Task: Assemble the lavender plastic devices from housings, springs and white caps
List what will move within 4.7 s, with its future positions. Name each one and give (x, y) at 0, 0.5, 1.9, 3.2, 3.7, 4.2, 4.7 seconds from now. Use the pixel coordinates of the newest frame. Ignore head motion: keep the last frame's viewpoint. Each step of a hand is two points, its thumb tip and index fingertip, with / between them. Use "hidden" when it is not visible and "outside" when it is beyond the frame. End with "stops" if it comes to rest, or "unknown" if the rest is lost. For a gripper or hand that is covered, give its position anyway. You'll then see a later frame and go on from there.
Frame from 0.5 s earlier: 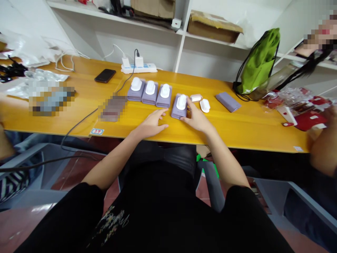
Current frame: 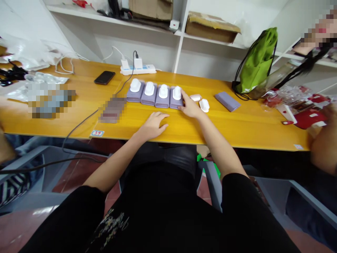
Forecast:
lavender slotted housing: (227, 101) (229, 101) (164, 108) (165, 122) (162, 124) (163, 122) (166, 117)
small white plastic insert: (196, 98) (196, 98) (196, 98) (196, 98) (196, 98) (193, 118) (187, 120)
left hand: (166, 124)/(169, 116) (166, 124)/(169, 118) (171, 121)/(161, 98) (161, 131)/(166, 114) (160, 132)/(165, 115) (162, 134)/(162, 112) (165, 128)/(164, 110)
right hand: (176, 109)/(177, 89) (224, 107)/(232, 99) (165, 118)/(166, 116) (192, 98)/(194, 96) (194, 99)/(191, 100) (189, 117)/(187, 114) (179, 119)/(179, 116)

